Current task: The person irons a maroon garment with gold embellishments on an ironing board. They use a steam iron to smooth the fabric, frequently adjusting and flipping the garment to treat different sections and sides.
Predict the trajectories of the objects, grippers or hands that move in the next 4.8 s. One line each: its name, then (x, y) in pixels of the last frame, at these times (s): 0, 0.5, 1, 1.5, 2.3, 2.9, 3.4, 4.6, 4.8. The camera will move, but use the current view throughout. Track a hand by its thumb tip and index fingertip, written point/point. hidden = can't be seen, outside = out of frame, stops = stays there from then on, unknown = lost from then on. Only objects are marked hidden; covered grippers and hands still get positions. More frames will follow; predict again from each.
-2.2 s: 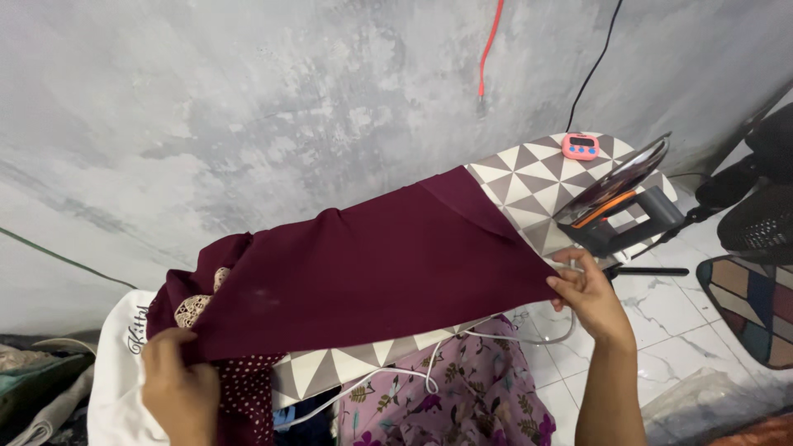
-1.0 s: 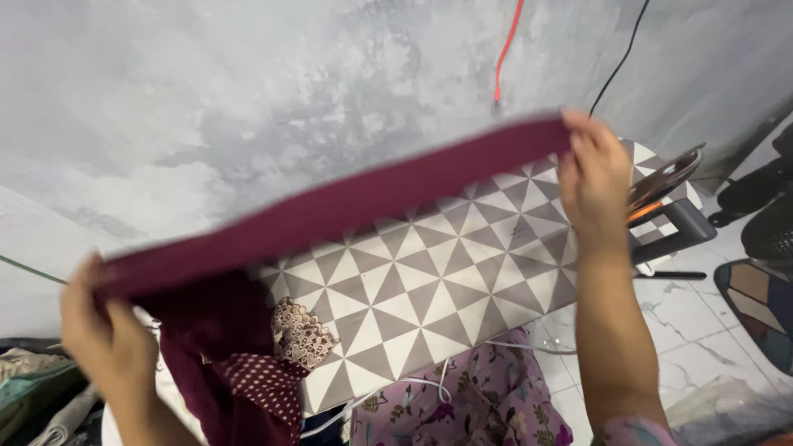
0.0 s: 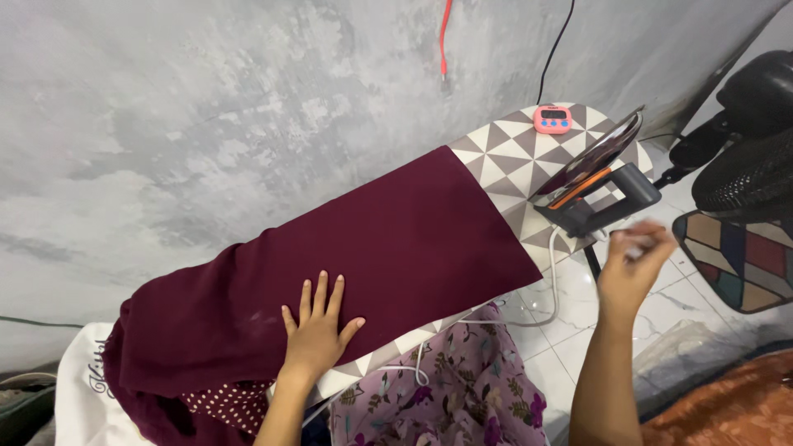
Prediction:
grey and orange steam iron: (595, 186) (518, 205) (493, 216) (481, 166) (515, 223) (435, 268) (413, 294) (359, 341) (409, 322)
left hand: (364, 320)/(340, 277) (354, 320)/(334, 283) (372, 339)/(333, 281) (373, 341)/(334, 282) (369, 345)/(332, 288) (310, 351)/(297, 327) (268, 380)/(274, 357) (269, 387)/(268, 386) (270, 387)/(268, 386)
right hand: (616, 236)/(638, 229) (525, 206)/(549, 188) (462, 215)/(488, 199) (451, 157)/(477, 143) (480, 210)/(506, 194) (411, 276)/(416, 243) (390, 297)/(398, 267) (335, 363)/(348, 332) (396, 335)/(415, 307)

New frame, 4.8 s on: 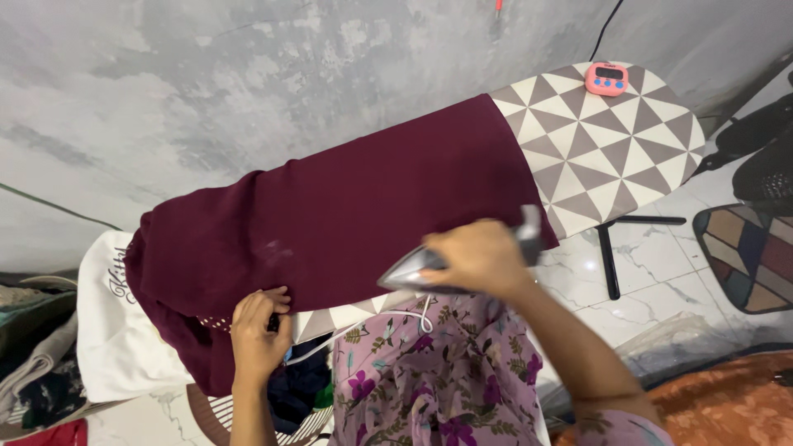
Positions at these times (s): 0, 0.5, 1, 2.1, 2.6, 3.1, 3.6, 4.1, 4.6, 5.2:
grey and orange steam iron: (456, 264) (580, 240) (488, 255) (539, 214) (616, 143) (396, 248) (371, 188) (356, 225) (382, 196) (510, 136)
left hand: (284, 312)/(282, 311) (284, 312)/(283, 310) (283, 314)/(281, 314) (281, 310)/(279, 312) (280, 311)/(279, 309) (276, 309)/(268, 307) (271, 313)/(265, 311) (260, 308)/(262, 308) (291, 275)/(271, 299) (308, 273)/(270, 298)
right hand: (418, 280)/(440, 256) (544, 241)/(568, 222) (452, 269)/(472, 244) (501, 201)/(525, 186) (581, 148)/(623, 97) (370, 276)/(372, 239) (331, 201)/(340, 174) (321, 245)/(327, 214) (343, 208)/(355, 180) (470, 121)/(499, 102)

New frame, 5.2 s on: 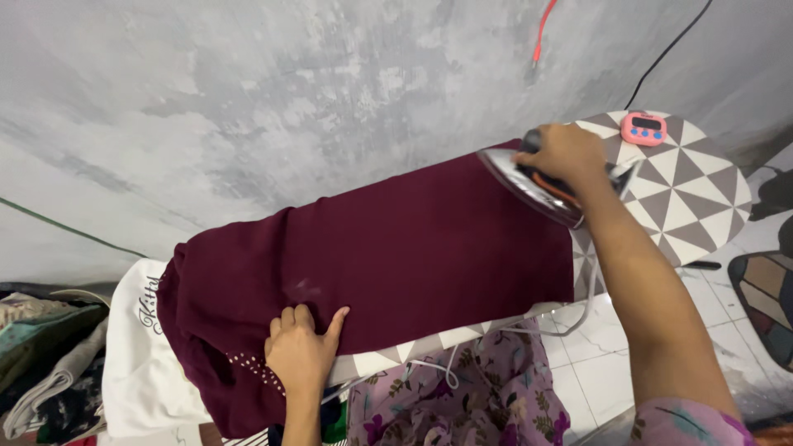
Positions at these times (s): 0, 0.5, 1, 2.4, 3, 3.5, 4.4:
grey and orange steam iron: (551, 181) (449, 186) (472, 165) (569, 190) (687, 176) (703, 176) (704, 174)
left hand: (345, 307)/(308, 331) (342, 304)/(308, 329) (342, 304)/(308, 328) (328, 300)/(310, 320) (389, 341)/(376, 296) (366, 333)/(379, 295) (308, 321)/(316, 293)
right hand: (512, 164)/(541, 147) (413, 189)/(422, 164) (437, 151)/(456, 134) (536, 178)/(558, 160) (763, 160)/(740, 174) (751, 183)/(761, 177) (602, 279)/(597, 268)

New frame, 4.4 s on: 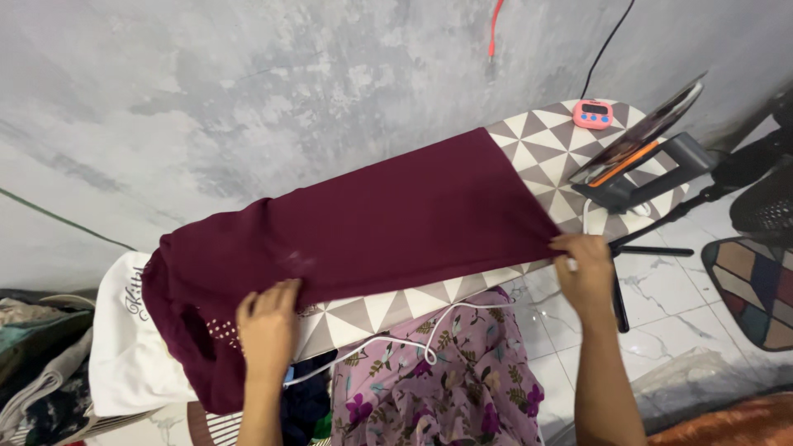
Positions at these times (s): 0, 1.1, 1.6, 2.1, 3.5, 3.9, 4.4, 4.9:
maroon garment with gold lace: (341, 242) (349, 261) stops
grey and orange steam iron: (641, 155) (641, 155) (630, 145) (471, 259) (524, 188) (420, 227) (429, 234) (515, 206)
left hand: (285, 308)/(292, 280) (336, 332)/(330, 301) (368, 290)/(346, 254) (364, 295)/(340, 260) (347, 284)/(336, 258) (345, 283)/(329, 256) stops
right hand: (560, 255)/(554, 245) (675, 240)/(700, 229) (657, 149)/(678, 145) (441, 272)/(458, 244) (484, 174)/(516, 162) (377, 228)/(400, 203) (389, 235)/(410, 212) (479, 196)/(508, 182)

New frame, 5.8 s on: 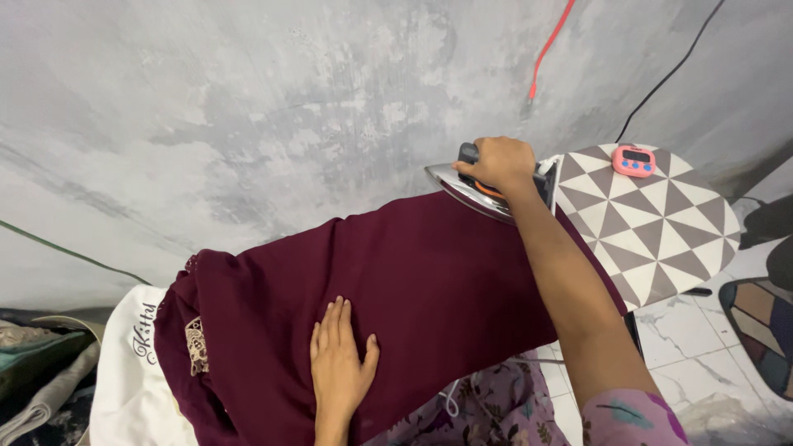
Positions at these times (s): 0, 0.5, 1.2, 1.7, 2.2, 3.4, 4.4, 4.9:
grey and orange steam iron: (491, 186) (462, 285) (551, 207) (454, 295) (488, 201) (498, 315) (427, 277) (520, 203)
right hand: (455, 169)/(481, 157) (423, 299)/(435, 265) (513, 192)/(540, 178) (415, 307)/(436, 276) (449, 181)/(472, 160) (457, 314)/(478, 286) (390, 281)/(407, 253) (483, 177)/(511, 166)

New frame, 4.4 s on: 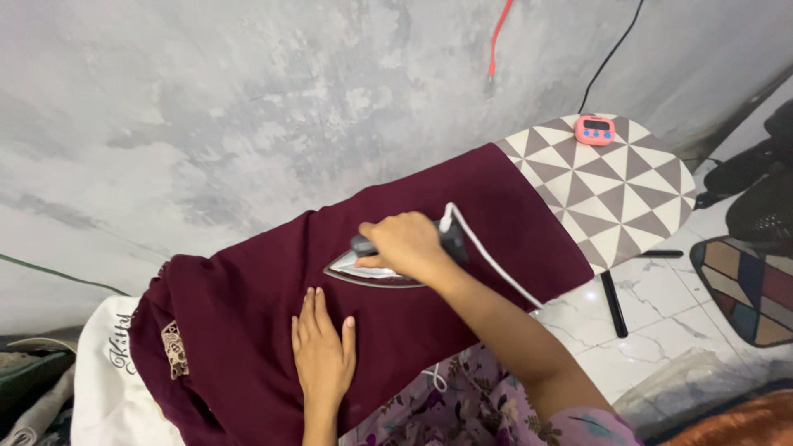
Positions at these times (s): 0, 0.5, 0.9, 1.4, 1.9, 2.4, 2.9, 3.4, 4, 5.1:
maroon garment with gold lace: (349, 300) (349, 300) (349, 300) (349, 300) (349, 300) (364, 296) (369, 304) (368, 310) (357, 303) (357, 303)
grey and orange steam iron: (396, 258) (484, 178) (566, 176) (622, 160) (623, 164) (623, 164) (623, 164) (623, 164) (528, 198) (472, 217)
left hand: (348, 316)/(316, 290) (357, 320)/(320, 292) (355, 318)/(327, 294) (443, 326)/(423, 280) (430, 360)/(420, 339) (437, 376)/(427, 375) (422, 425)/(417, 420) (401, 318)/(400, 286) (347, 296)/(324, 255) (337, 258)/(319, 233)
right hand: (360, 264)/(376, 237) (447, 156)/(473, 144) (540, 145)/(563, 133) (670, 151)/(652, 153) (592, 241)/(593, 238) (555, 264)/(577, 248) (589, 340)/(595, 340) (647, 221)/(694, 200) (526, 203)/(544, 181) (436, 217)/(445, 191)

